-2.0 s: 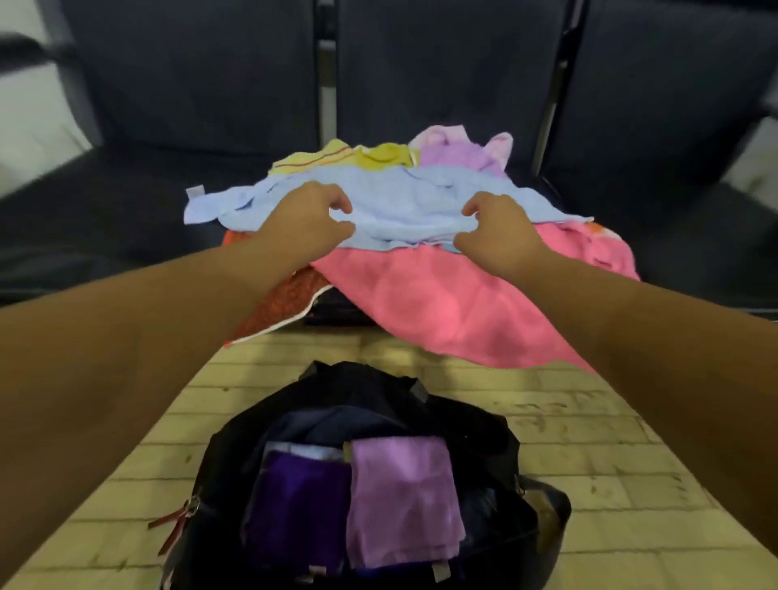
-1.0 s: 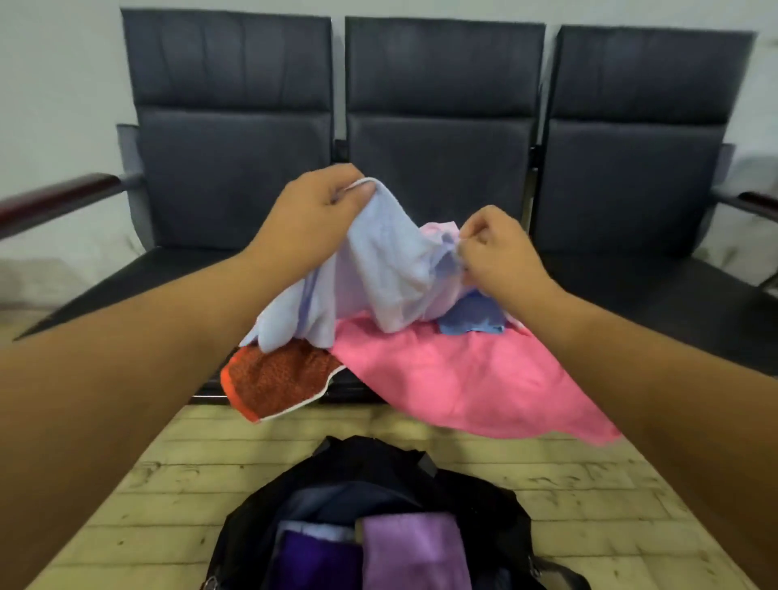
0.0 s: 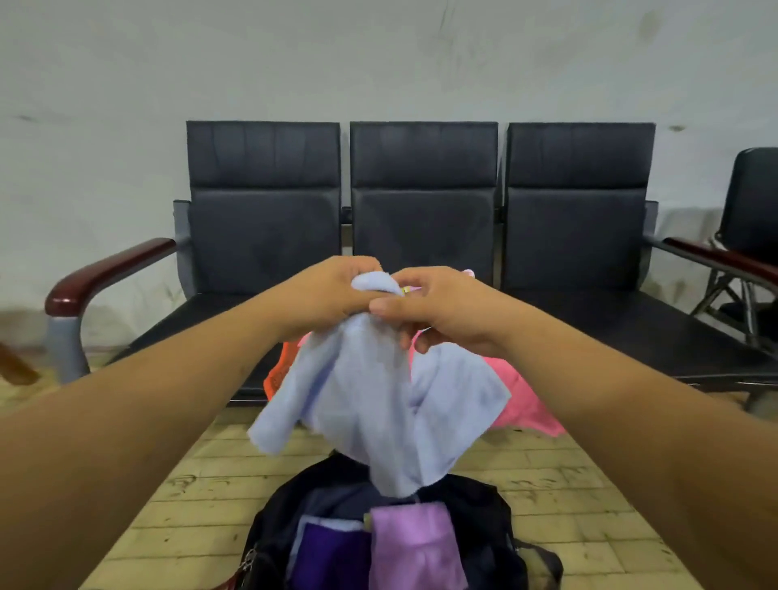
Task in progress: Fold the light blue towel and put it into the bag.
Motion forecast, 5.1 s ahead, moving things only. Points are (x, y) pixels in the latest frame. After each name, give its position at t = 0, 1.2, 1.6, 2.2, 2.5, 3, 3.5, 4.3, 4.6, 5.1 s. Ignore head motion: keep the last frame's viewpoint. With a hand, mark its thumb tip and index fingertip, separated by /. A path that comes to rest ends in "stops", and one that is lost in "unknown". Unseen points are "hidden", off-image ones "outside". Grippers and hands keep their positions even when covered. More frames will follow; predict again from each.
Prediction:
pale lavender-blue towel: (383, 389) (413, 183) (363, 282) (361, 323) (335, 338) (365, 344) (377, 342) (412, 344) (412, 381) (388, 414)
left hand: (401, 298)/(396, 298) outside (221, 74)/(226, 73) (329, 149)/(335, 152) (344, 172)/(331, 189) (343, 253)/(321, 257) (333, 208)/(333, 212) (379, 286)/(392, 280) (362, 244)/(397, 243) (330, 277)/(390, 304)
right hand: (374, 311)/(375, 302) outside (462, 54)/(467, 68) (366, 124)/(360, 116) (350, 151)/(340, 172) (381, 176)/(373, 187) (441, 189)/(434, 200) (421, 158)/(413, 150) (432, 244)/(427, 246) (403, 313)/(388, 315)

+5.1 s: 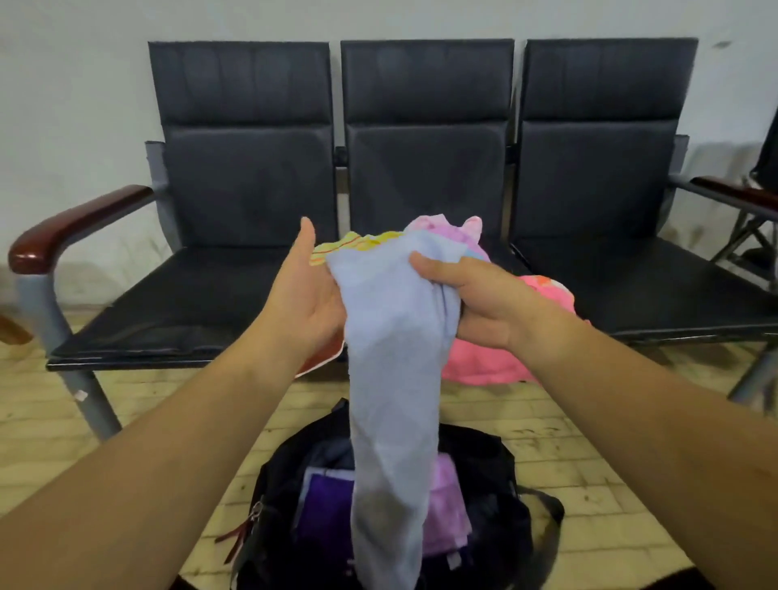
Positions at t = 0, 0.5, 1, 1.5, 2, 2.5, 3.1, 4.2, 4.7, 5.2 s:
pale lavender-blue towel: (395, 377) (423, 378) (404, 360) (449, 386) (412, 370) (445, 360) (431, 346) (439, 361) (424, 370) (440, 365)
left hand: (321, 218)/(395, 251) (407, 321)/(425, 322) (347, 266)/(372, 269) (412, 308)/(436, 307) (386, 276)/(412, 275) (393, 298)/(407, 288) (378, 290)/(382, 280) (409, 302)/(439, 300) (373, 276)/(387, 272) (415, 314)/(421, 312)
right hand: (411, 261)/(393, 264) (470, 264)/(459, 273) (432, 301)/(409, 304) (472, 299)/(460, 309) (458, 288)/(433, 288) (473, 299)/(459, 295) (476, 290)/(470, 283) (487, 275)/(469, 275) (441, 322)/(422, 309) (450, 302)/(442, 306)

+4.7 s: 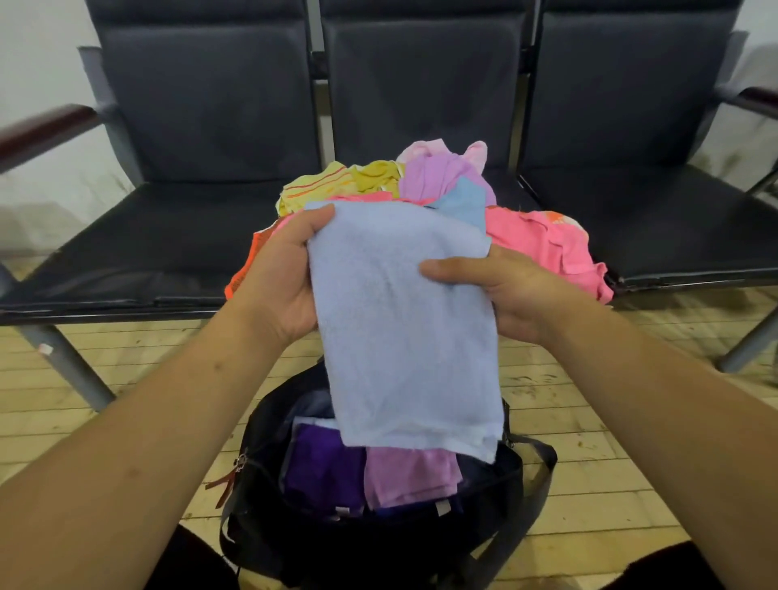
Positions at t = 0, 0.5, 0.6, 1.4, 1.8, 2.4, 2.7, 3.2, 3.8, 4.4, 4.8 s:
pale lavender-blue towel: (407, 328) (429, 321) (425, 328) (411, 309) (405, 296) (360, 417) (330, 466) (326, 478) (326, 458) stops
small blue cloth with zigzag edges: (462, 203) (462, 203) (462, 203) (462, 203) (462, 203) (462, 203) (462, 203) (462, 203) (462, 203) (451, 218) (454, 219)
left hand: (340, 211)/(362, 206) (393, 260)/(404, 258) (387, 250)/(400, 248) (358, 274)/(361, 233) (341, 280)/(342, 265) (321, 374)/(314, 376) (307, 405)/(293, 408) (281, 452)/(275, 456) (330, 337)/(327, 346) (429, 231)/(423, 219) (428, 233)/(426, 231)
right hand: (427, 271)/(405, 254) (440, 244)/(432, 250) (450, 239)/(430, 249) (446, 267)/(442, 254) (441, 273)/(444, 258) (372, 405)/(379, 377) (347, 436)/(355, 430) (340, 458)/(344, 442) (380, 352)/(383, 360) (462, 239)/(465, 213) (483, 220)/(474, 224)

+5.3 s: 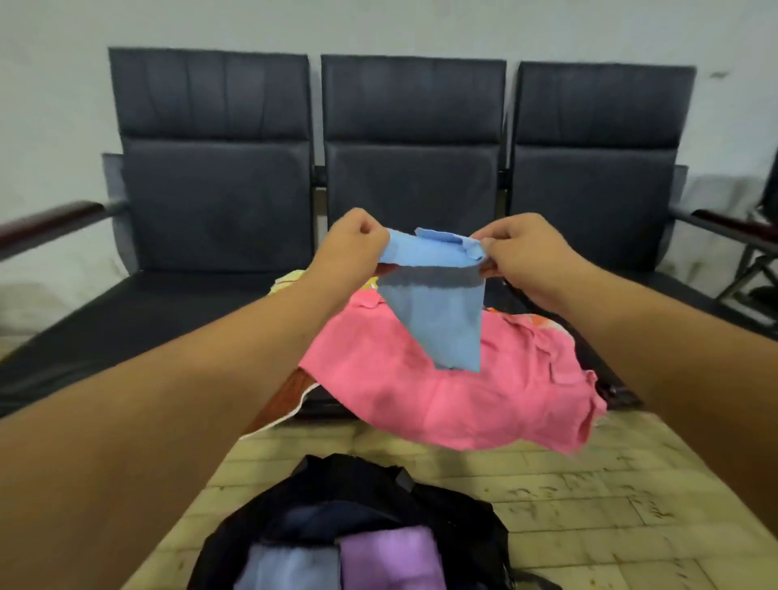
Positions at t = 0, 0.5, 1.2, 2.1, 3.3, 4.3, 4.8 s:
small blue cloth with zigzag edges: (438, 292) (388, 417) (410, 460) (344, 414) (389, 414) (385, 376) (351, 463)
left hand: (374, 239)/(379, 241) (341, 384)/(350, 355) (334, 365)/(350, 369) (293, 353)/(271, 379) (278, 340)/(299, 334) (279, 330)/(300, 334) (364, 378)/(375, 372)
right hand: (472, 252)/(462, 258) (427, 410)/(403, 400) (422, 387)/(451, 402) (433, 419)/(439, 423) (473, 341)/(451, 341) (466, 336)/(457, 337) (369, 387)/(373, 380)

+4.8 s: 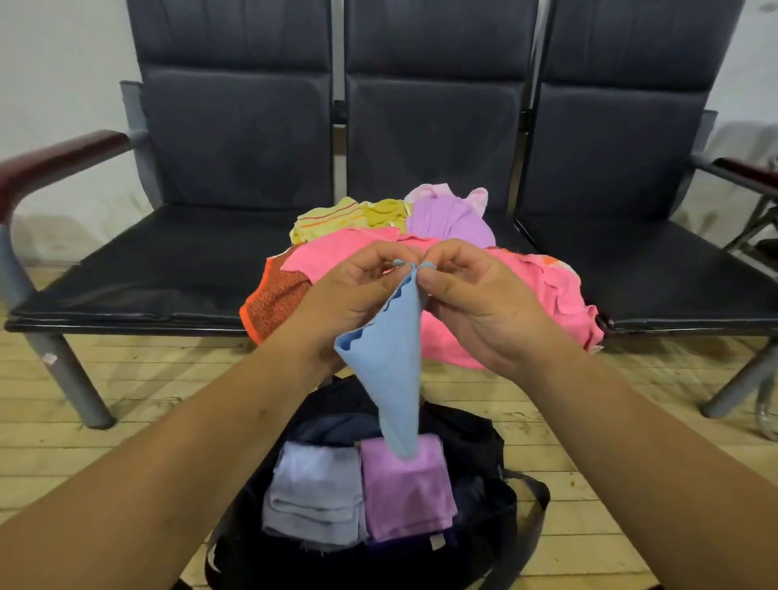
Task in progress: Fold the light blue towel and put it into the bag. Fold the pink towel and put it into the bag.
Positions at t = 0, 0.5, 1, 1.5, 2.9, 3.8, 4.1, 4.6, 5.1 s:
small blue cloth with zigzag edges: (389, 353) (418, 364) (407, 333) (435, 328) (399, 319) (330, 486) stops
bright pink towel: (447, 341) (447, 341) (447, 341) (447, 341) (447, 341) (447, 341) (447, 341) (447, 341) (453, 272)
left hand: (413, 271)/(419, 269) (403, 270)/(417, 291) (398, 289)/(392, 297) (415, 336)/(429, 327) (371, 299)/(374, 300) (306, 466)/(293, 467) (322, 421)/(323, 427) (388, 297)/(377, 308) (403, 324)/(402, 322)
right hand: (419, 275)/(421, 271) (402, 288)/(421, 288) (430, 282)/(415, 270) (456, 265)/(437, 268) (417, 297)/(426, 306) (359, 475)/(360, 475) (380, 431)/(375, 435) (460, 305)/(465, 290) (510, 316)/(507, 320)

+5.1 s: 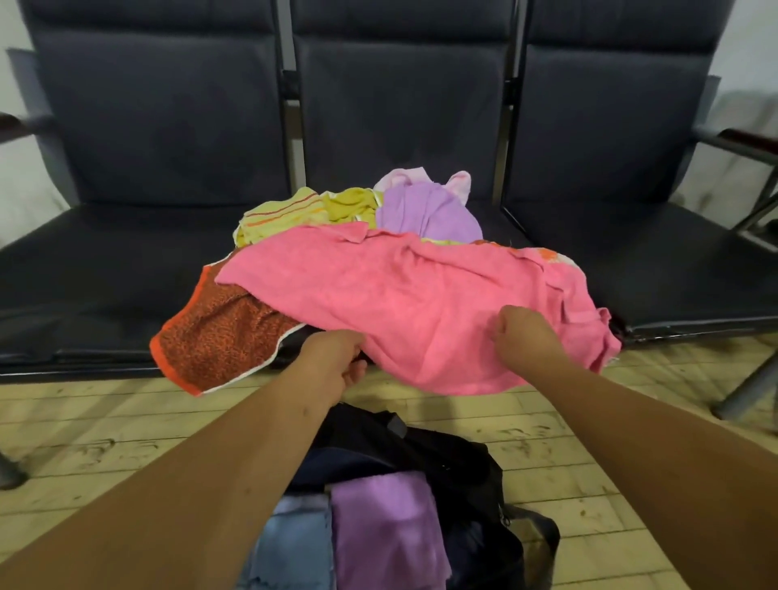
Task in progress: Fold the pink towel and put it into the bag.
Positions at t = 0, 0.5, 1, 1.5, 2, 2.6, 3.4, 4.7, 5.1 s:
bright pink towel: (425, 304) (489, 212) (404, 409) (322, 304) (388, 470) outside outside (311, 290) (337, 439)
left hand: (370, 350)/(369, 347) (314, 161)/(334, 160) (385, 244)/(424, 241) (155, 116)/(213, 145) (211, 148)/(227, 128) (256, 278)/(285, 260) (299, 320)/(320, 321) outside (133, 167)/(133, 143)
right hand: (507, 329)/(502, 333) (583, 87)/(580, 91) (456, 167)/(433, 172) (373, 205)/(375, 213) (278, 205)/(342, 180) (282, 448)/(295, 423) (315, 311)/(340, 357) outside (496, 185)/(517, 218)

